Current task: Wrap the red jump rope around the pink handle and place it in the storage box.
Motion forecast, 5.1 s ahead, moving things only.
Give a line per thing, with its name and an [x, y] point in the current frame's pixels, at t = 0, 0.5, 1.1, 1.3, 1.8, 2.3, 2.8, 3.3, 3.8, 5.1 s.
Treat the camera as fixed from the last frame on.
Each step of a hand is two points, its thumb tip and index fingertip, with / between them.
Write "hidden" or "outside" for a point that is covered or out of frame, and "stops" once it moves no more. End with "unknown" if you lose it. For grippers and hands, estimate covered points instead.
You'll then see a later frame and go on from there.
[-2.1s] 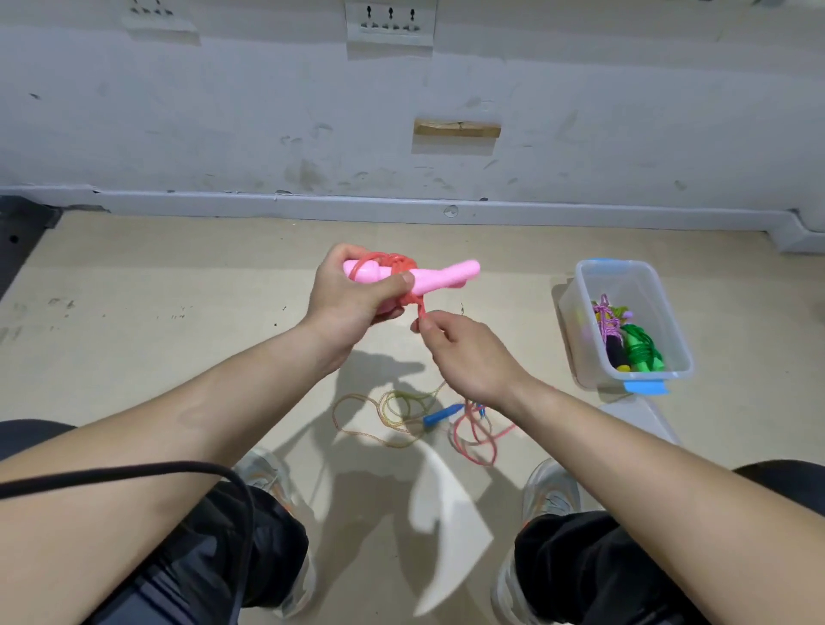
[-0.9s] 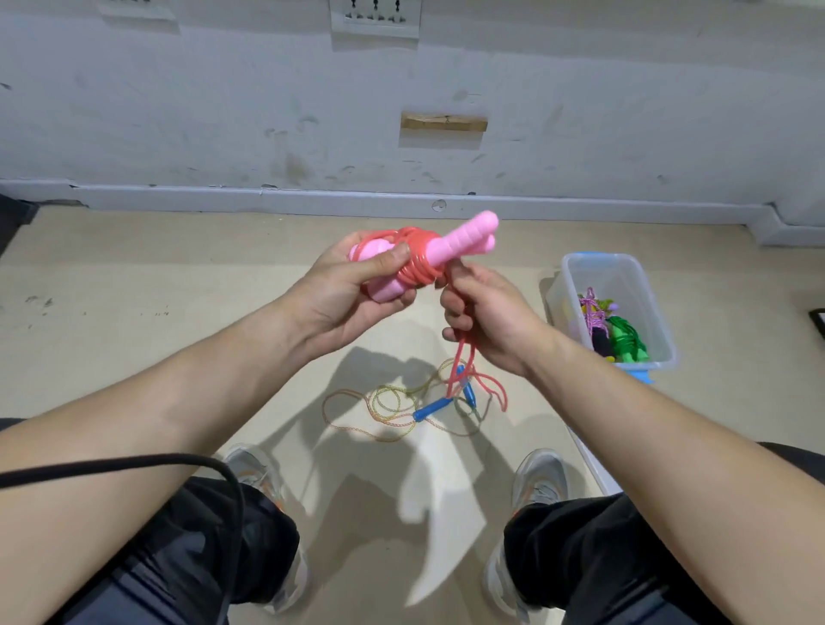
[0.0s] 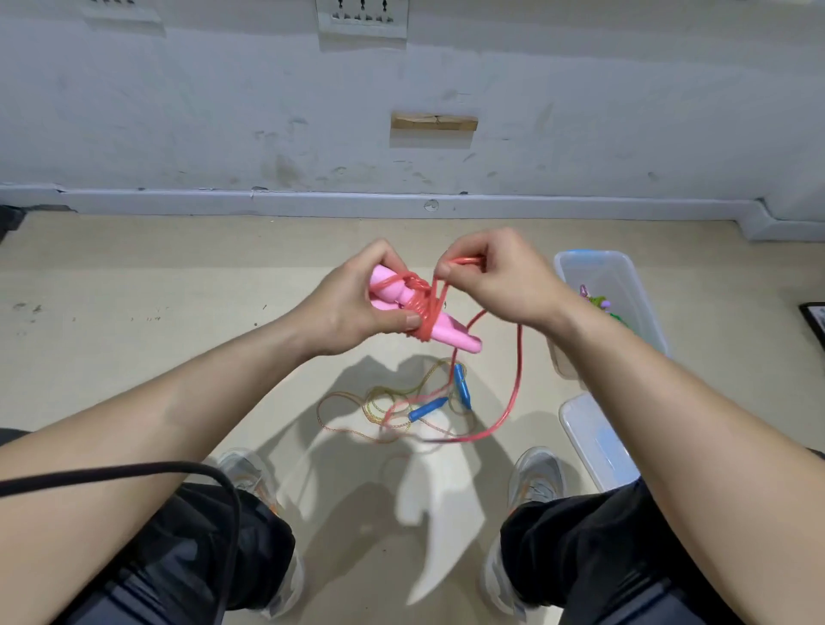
red jump rope with pink handles: [423, 308] [400, 249] [394, 275] [409, 303] [425, 282] [382, 247] [398, 277] [406, 279] [400, 260] [415, 303]
left hand: [414, 320]/[399, 285] [389, 248]/[374, 230] [395, 285]/[366, 258] [410, 313]/[388, 280] [420, 295]/[403, 263] [373, 246]/[347, 237] [392, 279]/[364, 250] [394, 283]/[393, 260] [385, 260]/[376, 248] [403, 306]/[379, 274]
right hand: [436, 268]/[437, 280] [434, 281]/[429, 306] [397, 306]/[424, 333] [403, 313]/[419, 315] [447, 245]/[460, 269] [409, 290]/[390, 300] [417, 290]/[434, 289] [436, 265]/[451, 284] [442, 270]/[441, 269] [441, 313]/[456, 342]

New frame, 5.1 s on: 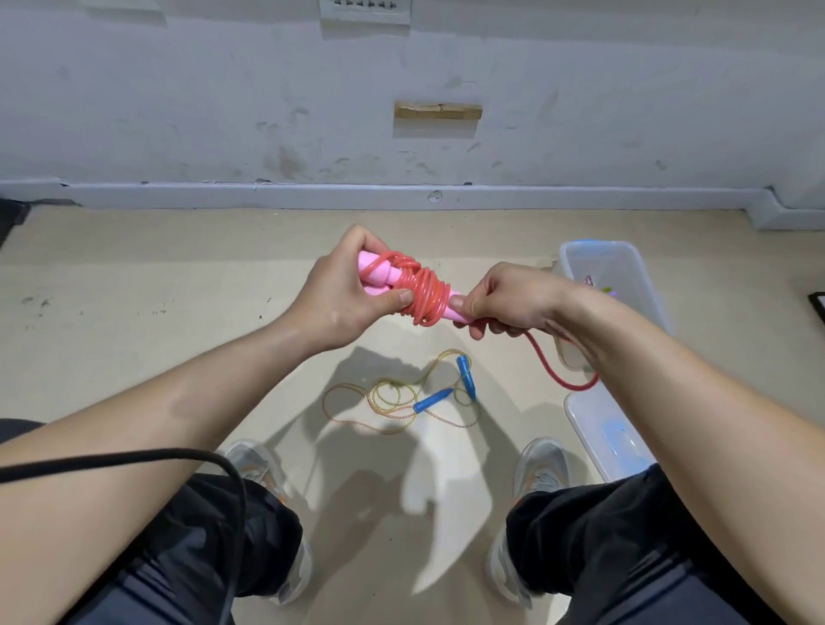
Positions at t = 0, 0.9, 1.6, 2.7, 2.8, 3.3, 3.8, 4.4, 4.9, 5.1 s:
red jump rope with pink handles: [420, 292] [425, 321] [402, 323] [366, 257] [369, 261] [397, 284] [397, 293] [378, 290] [385, 290] [387, 279]
left hand: [408, 295]/[385, 263] [419, 325]/[408, 296] [394, 352]/[385, 321] [363, 258]/[328, 243] [366, 263]/[333, 247] [396, 290]/[373, 265] [392, 295]/[386, 261] [382, 272]/[386, 271] [389, 271]/[397, 275] [387, 262]/[401, 273]
right hand: [446, 302]/[462, 332] [459, 348]/[470, 346] [389, 365]/[390, 368] [431, 327]/[451, 349] [432, 291]/[468, 309] [424, 317]/[424, 286] [430, 319]/[429, 306] [457, 283]/[453, 291] [420, 300]/[403, 296] [423, 267]/[418, 288]

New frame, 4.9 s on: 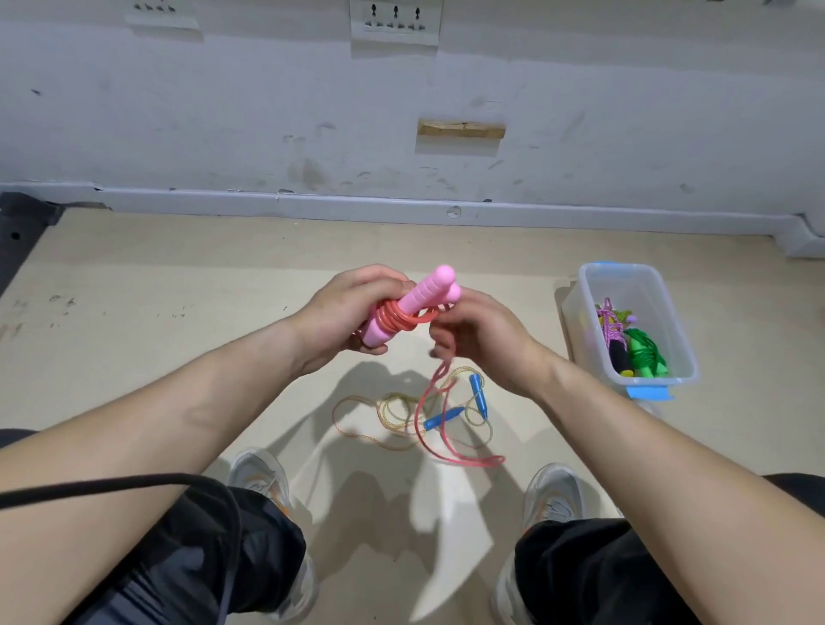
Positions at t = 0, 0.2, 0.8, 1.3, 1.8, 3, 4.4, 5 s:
red jump rope with pink handles: [404, 309] [406, 298] [396, 308] [422, 327] [432, 335] [375, 285] [391, 299] [402, 308]
left hand: [409, 291]/[416, 295] [407, 282]/[421, 293] [403, 290]/[391, 284] [430, 317]/[440, 307] [451, 345]/[447, 318] [377, 274]/[358, 261] [406, 283]/[380, 273] [425, 320]/[404, 286]
right hand: [438, 321]/[422, 317] [443, 288]/[437, 310] [406, 345]/[414, 353] [442, 353]/[439, 343] [429, 319]/[455, 321] [409, 363]/[413, 366] [432, 334]/[415, 340] [442, 350]/[432, 368]

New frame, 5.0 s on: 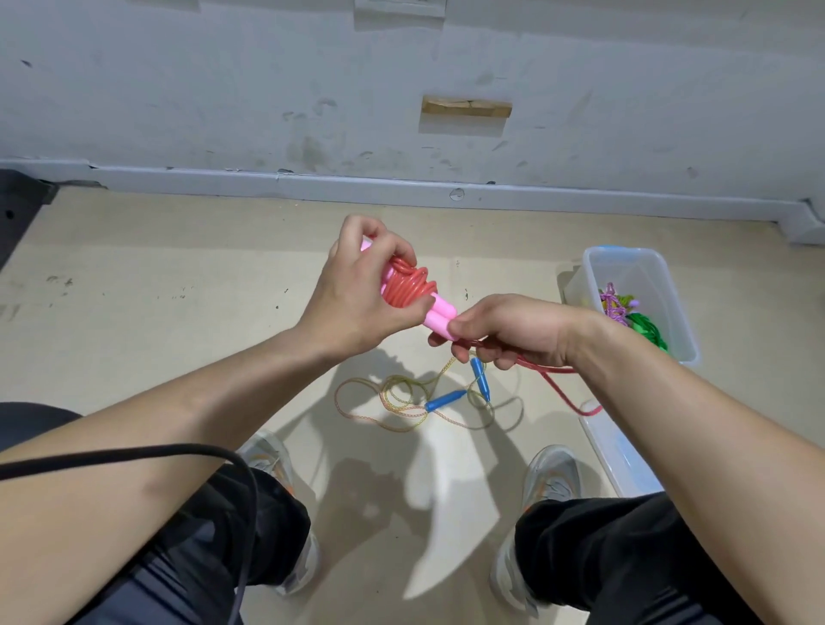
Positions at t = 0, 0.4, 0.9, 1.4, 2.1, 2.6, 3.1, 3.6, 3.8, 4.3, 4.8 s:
red jump rope with pink handles: [409, 286] [392, 277] [415, 304] [435, 317] [417, 299] [415, 293] [417, 296] [424, 308] [424, 308] [436, 320] [435, 309]
left hand: [433, 298]/[411, 264] [402, 259]/[374, 256] [431, 314]/[416, 287] [459, 328]/[432, 290] [433, 283]/[397, 276] [444, 308]/[414, 266] [444, 306]/[410, 270] [421, 301]/[413, 292] [409, 315]/[407, 278] [421, 361]/[435, 327] [440, 336]/[444, 305]
right hand: [449, 329]/[438, 348] [439, 287]/[421, 315] [429, 335]/[439, 337] [453, 303]/[462, 305] [458, 314]/[447, 329] [452, 328]/[452, 355] [445, 330]/[487, 345] [449, 323]/[469, 338] [456, 321]/[475, 333] [468, 326]/[476, 333] [474, 294]/[459, 308]

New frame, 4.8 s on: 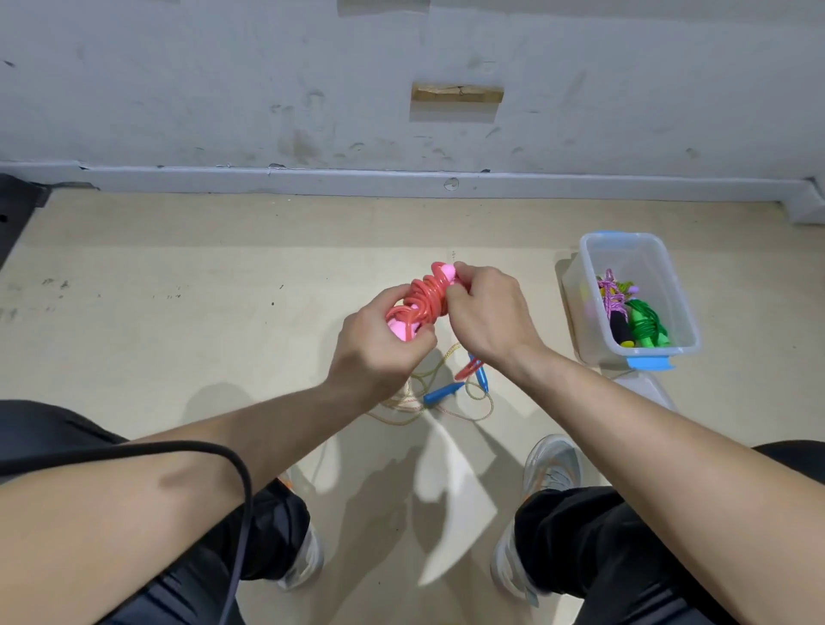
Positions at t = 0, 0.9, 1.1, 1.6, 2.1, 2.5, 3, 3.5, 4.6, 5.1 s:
red jump rope with pink handles: [423, 302] [428, 307] [427, 303] [424, 306] [424, 263] [415, 266] [403, 286] [410, 252] [427, 297] [441, 296]
left hand: [428, 328]/[432, 296] [440, 360]/[428, 245] [436, 357]/[430, 240] [426, 356]/[434, 265] [436, 316]/[423, 233] [424, 314]/[411, 245] [424, 275]/[429, 271] [391, 251]/[385, 243] [407, 230]/[418, 273] [417, 253]/[423, 255]
right hand: [463, 285]/[449, 300] [452, 278]/[421, 277] [450, 275]/[429, 289] [448, 287]/[426, 294] [466, 238]/[460, 244] [448, 261]/[435, 272] [446, 288]/[425, 264] [439, 271]/[427, 263] [470, 229]/[455, 253] [463, 199]/[434, 241]

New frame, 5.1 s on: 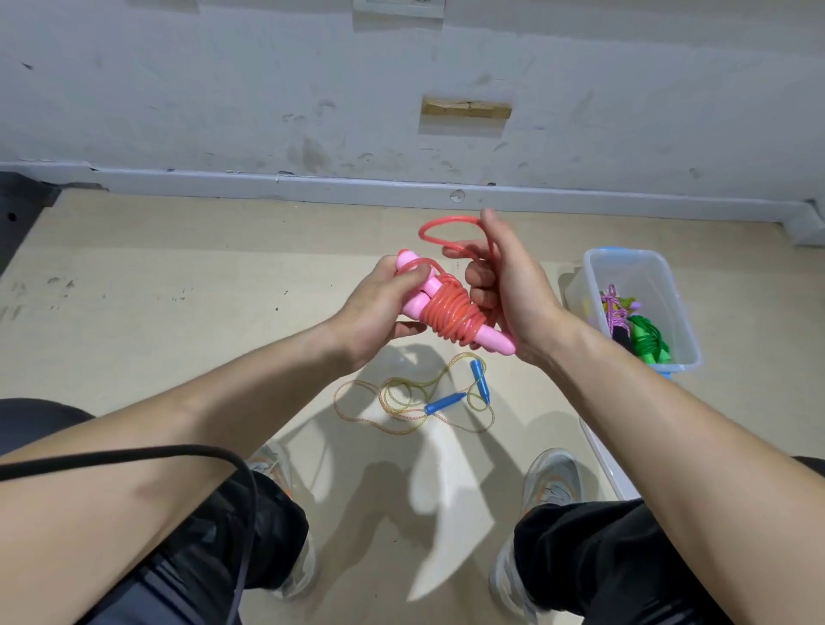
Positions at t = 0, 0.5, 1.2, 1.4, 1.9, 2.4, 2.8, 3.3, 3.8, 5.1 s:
red jump rope with pink handles: [450, 308] [438, 310] [459, 326] [465, 333] [452, 329] [447, 325] [444, 324] [449, 334] [435, 325] [445, 333]
left hand: [427, 265]/[433, 267] [418, 248]/[409, 268] [429, 251]/[427, 281] [437, 257]/[442, 277] [412, 240]/[417, 283] [407, 233]/[428, 267] [407, 230]/[414, 276] [417, 250]/[433, 284] [413, 275]/[428, 281] [421, 290]/[434, 290]
right hand: [476, 214]/[445, 254] [459, 232]/[457, 266] [452, 235]/[450, 243] [479, 215]/[481, 233] [451, 224]/[438, 247] [441, 248]/[429, 247] [442, 253]/[437, 255] [441, 265]/[438, 270] [447, 260]/[442, 265] [441, 281]/[438, 284]

